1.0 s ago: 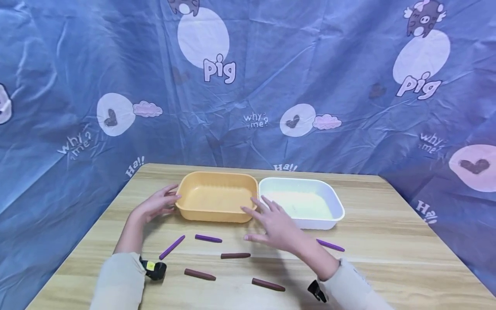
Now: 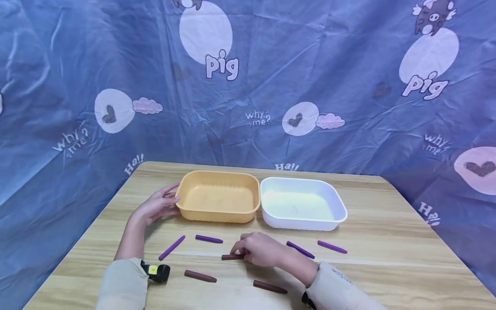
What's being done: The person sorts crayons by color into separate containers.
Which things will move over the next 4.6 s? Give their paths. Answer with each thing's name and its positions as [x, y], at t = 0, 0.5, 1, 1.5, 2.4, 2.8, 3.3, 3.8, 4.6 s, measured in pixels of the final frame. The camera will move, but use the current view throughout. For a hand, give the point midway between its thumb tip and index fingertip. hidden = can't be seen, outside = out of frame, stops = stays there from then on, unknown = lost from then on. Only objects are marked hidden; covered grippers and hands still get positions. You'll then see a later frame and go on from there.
brown crayon: [235, 257] [236, 248] [234, 220] [229, 193] [221, 182] [220, 186] [220, 194] stops
right hand: [243, 258] [244, 251] [244, 222] [239, 195] [229, 182] [227, 187] [229, 193] [221, 190] [220, 217]

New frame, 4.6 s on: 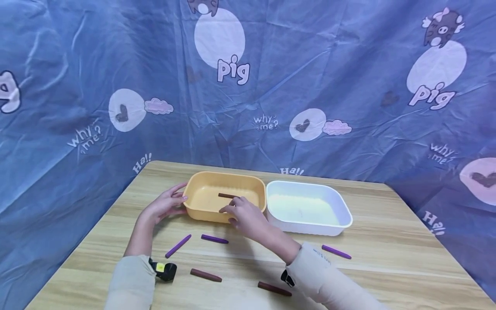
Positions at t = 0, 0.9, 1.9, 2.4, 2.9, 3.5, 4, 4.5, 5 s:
brown crayon: [206, 276] [204, 272] [211, 251] [221, 208] [223, 193] [228, 194] stops
right hand: [229, 219] [211, 273] [217, 254] [228, 211] [231, 195] stops

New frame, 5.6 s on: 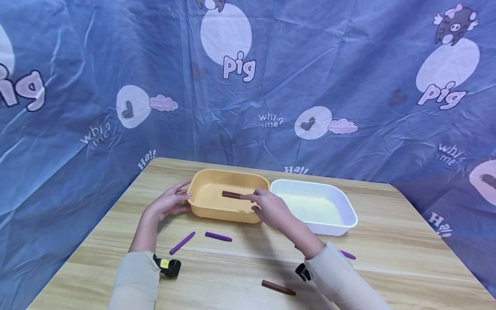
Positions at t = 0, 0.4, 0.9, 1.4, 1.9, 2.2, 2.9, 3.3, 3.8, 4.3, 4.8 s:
brown crayon: [279, 288] [279, 288] [279, 288] [277, 289] [278, 290] [278, 287] [279, 248] [273, 232] [257, 214] [244, 196] [235, 193]
right hand: [251, 205] [266, 230] [281, 271] [283, 289] [286, 298] [286, 294] [289, 254] [281, 237] [266, 218] [251, 199] [240, 196]

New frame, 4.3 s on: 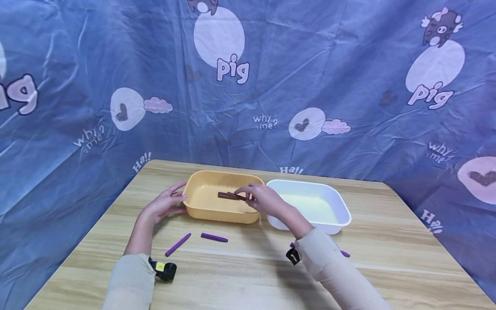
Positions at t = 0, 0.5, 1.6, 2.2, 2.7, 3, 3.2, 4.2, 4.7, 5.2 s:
brown crayon: [239, 196] [230, 193] [227, 199] stops
purple crayon: [178, 245] [178, 245] [178, 245] [178, 245] [178, 245] [178, 245] [178, 245] [180, 242] [180, 241] [189, 238]
left hand: [188, 192] [188, 191] [188, 192] [187, 191] [187, 189] [188, 201] [190, 214] [184, 247] [184, 247] [192, 241]
right hand: [246, 199] [236, 196] [233, 197] [268, 191] [328, 193] [349, 198] [353, 202] stops

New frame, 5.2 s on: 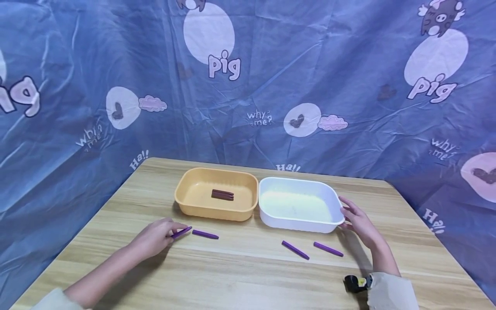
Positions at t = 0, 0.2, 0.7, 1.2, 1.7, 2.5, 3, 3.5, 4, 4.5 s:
purple crayon: [180, 233] [189, 229] [219, 214] [244, 201] [265, 193] [288, 191] [293, 193] [293, 197] [290, 200] [290, 200]
left hand: [181, 237] [191, 233] [221, 216] [247, 203] [269, 194] [291, 192] [298, 193] [299, 196] [296, 195] [282, 195]

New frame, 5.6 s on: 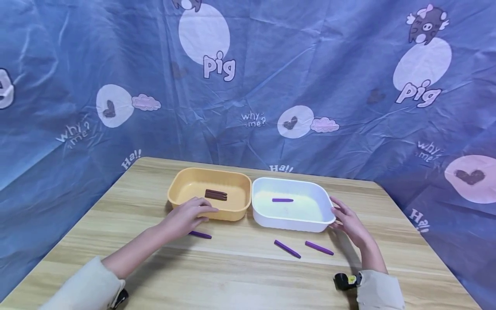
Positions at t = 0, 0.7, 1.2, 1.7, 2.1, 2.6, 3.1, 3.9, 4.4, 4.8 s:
purple crayon: [199, 234] [199, 233] [200, 235] [207, 230] [215, 226] [240, 217] [261, 210] [280, 201] [286, 201] [289, 205]
left hand: [217, 217] [201, 234] [201, 235] [206, 229] [214, 224] [238, 217] [259, 210] [278, 201] [284, 199] [287, 203]

